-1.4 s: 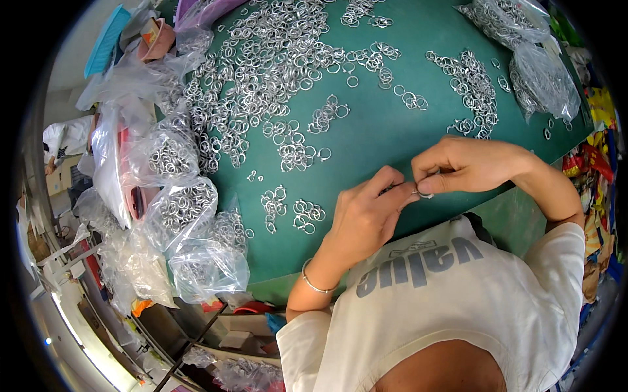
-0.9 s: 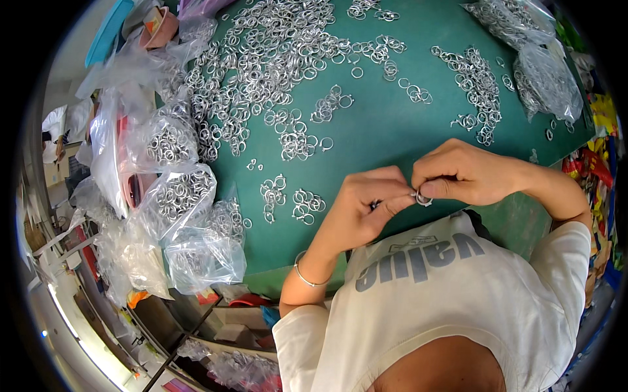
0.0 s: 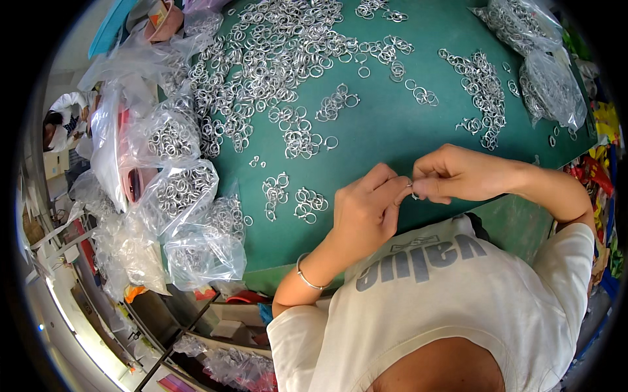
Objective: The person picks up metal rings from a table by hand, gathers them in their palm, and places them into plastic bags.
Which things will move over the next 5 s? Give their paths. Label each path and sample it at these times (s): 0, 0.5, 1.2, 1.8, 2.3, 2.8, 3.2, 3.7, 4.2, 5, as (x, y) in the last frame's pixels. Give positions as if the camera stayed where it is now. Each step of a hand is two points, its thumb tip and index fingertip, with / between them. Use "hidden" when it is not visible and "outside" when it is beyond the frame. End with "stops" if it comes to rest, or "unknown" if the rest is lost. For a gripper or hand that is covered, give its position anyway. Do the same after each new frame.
handful of metal rings: hidden hidden hidden (363, 188) (361, 202) (360, 195) (359, 190) (358, 185) (362, 176) (369, 164)
silver metal ring: hidden hidden hidden (379, 158) (393, 171) (391, 171) (395, 178) (428, 166) hidden hidden
left hand: (399, 188)/(405, 182) (401, 198)/(405, 192) (397, 205)/(404, 195) (371, 157)/(387, 161) (382, 179)/(387, 162) (375, 186)/(378, 172) (382, 190)/(386, 179) (382, 179)/(392, 177) (354, 146)/(365, 160) (365, 128)/(378, 133)
right hand: (415, 191)/(431, 198) (421, 190)/(426, 184) (438, 189)/(430, 184) (420, 138)/(415, 147) (397, 163)/(395, 183) (397, 169)/(401, 177) (402, 176)/(410, 175) (422, 158)/(434, 167) (382, 75)/(380, 71) (370, 68)/(371, 63)

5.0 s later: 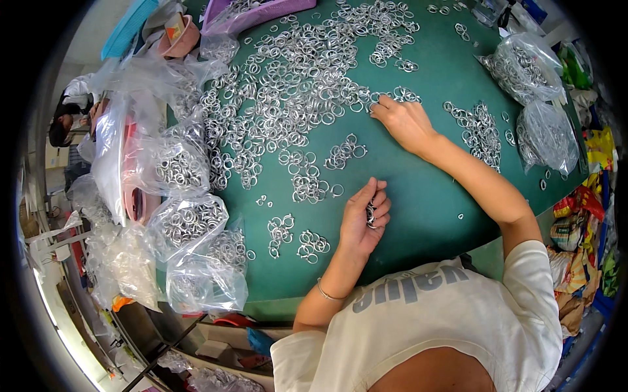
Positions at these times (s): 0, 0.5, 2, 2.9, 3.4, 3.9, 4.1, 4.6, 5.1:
handful of metal rings: (371, 214) (375, 199) (369, 210) (373, 203) (371, 209) (372, 204) (379, 205) (291, 246) (224, 312)
small cluster of metal rings: (400, 96) (400, 96) (388, 116) (416, 139) (416, 139) (416, 139) (416, 139) (406, 134) (408, 139)
left hand: (369, 180)/(381, 185) (365, 168)/(383, 167) (359, 177)/(373, 182) (371, 175)/(382, 170) (373, 180)/(381, 169) (376, 175)/(384, 167) (384, 173)/(392, 168) (302, 225)/(307, 222) (199, 306)/(197, 296)
right hand: (377, 118)/(379, 113) (400, 177)/(399, 173) (393, 126)/(391, 113) (382, 102)/(383, 94) (520, 62)/(523, 61) (408, 129)/(407, 124) (417, 137)/(410, 147) (408, 133)/(410, 119) (411, 134)/(413, 128)

